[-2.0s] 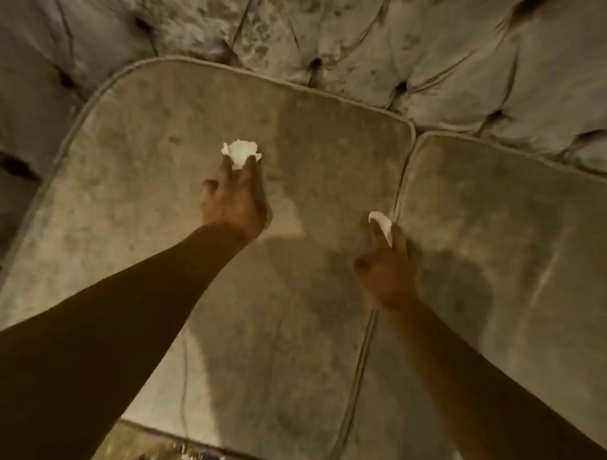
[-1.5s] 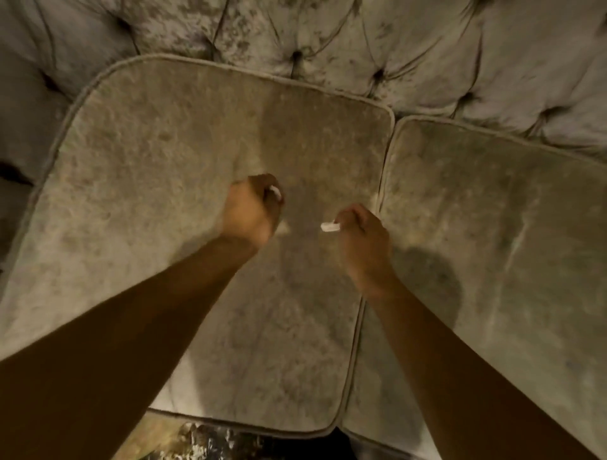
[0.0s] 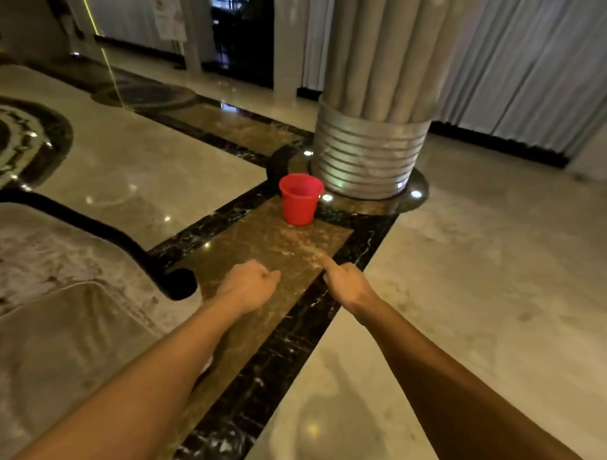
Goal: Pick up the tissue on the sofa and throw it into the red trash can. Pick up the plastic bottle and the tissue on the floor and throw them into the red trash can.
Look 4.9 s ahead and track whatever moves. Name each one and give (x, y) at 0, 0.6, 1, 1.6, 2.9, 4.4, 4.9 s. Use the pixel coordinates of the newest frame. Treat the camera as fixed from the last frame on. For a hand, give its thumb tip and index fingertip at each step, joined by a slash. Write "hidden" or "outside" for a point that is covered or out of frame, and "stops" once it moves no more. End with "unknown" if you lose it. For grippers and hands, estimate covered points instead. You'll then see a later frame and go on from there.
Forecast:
left hand: (281, 268)/(267, 294) (310, 185)/(319, 183) (306, 154)/(307, 160) (301, 129)/(304, 134) (184, 261)/(203, 264) unknown
right hand: (319, 254)/(331, 284) (343, 172)/(339, 175) (322, 146)/(321, 151) (318, 127)/(314, 135) (187, 222)/(207, 220) unknown

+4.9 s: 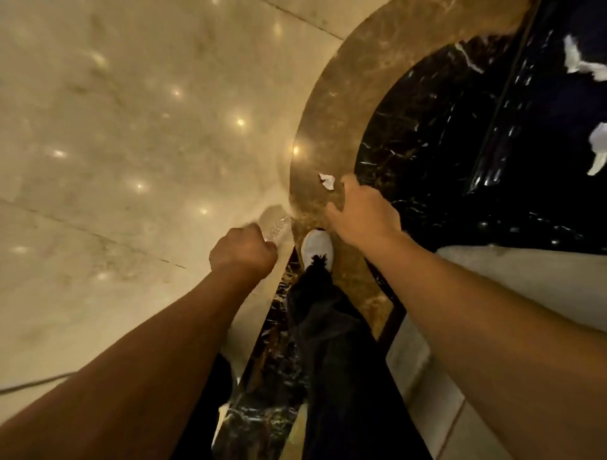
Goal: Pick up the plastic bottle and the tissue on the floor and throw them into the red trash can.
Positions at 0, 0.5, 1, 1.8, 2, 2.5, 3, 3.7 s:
clear plastic bottle: (273, 229) (273, 229) (285, 224) (179, 266) outside hidden hidden hidden
small crumpled white tissue: (327, 181) (327, 181) (319, 178) outside hidden hidden hidden hidden
left hand: (268, 240)/(256, 241) (281, 242)/(270, 220) (293, 231)/(276, 215) (122, 399)/(109, 254) unknown
right hand: (331, 196)/(344, 177) (321, 189)/(322, 173) (319, 179)/(321, 180) outside unknown

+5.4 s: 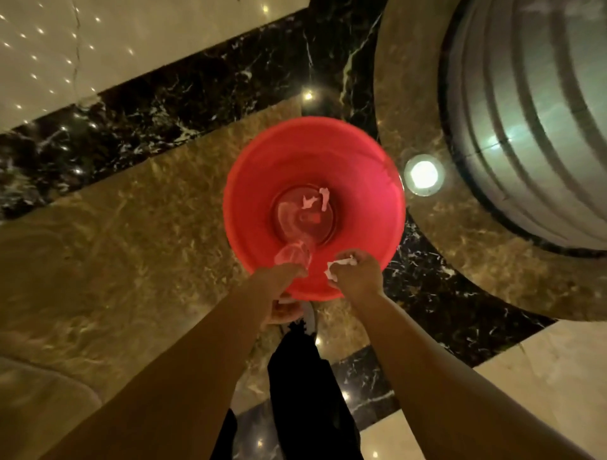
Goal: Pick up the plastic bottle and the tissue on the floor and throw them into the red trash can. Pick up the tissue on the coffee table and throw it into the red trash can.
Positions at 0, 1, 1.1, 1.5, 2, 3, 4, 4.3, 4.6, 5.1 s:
small crumpled white tissue: (339, 267) (163, 412) hidden hidden hidden hidden hidden hidden hidden hidden
left hand: (308, 278)/(298, 284) outside outside unknown
right hand: (329, 270)/(330, 261) (90, 390)/(164, 325) outside unknown

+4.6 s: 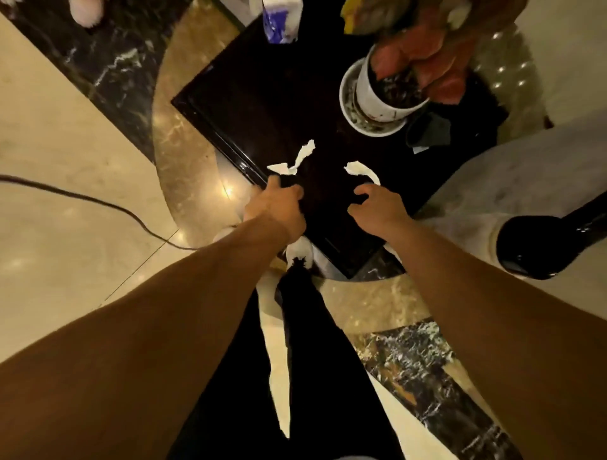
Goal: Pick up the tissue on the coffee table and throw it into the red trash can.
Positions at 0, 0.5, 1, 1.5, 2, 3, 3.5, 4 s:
long twisted white tissue: (294, 161) (315, 151) (333, 209) outside outside outside outside outside
curved white tissue strip: (362, 171) (337, 173) (385, 227) outside outside outside outside outside
left hand: (295, 217)/(301, 193) (287, 164)/(302, 160) (310, 216)/(310, 218) outside outside outside outside outside
right hand: (349, 206)/(356, 189) (337, 195)/(341, 175) (382, 239)/(390, 231) outside outside outside outside outside

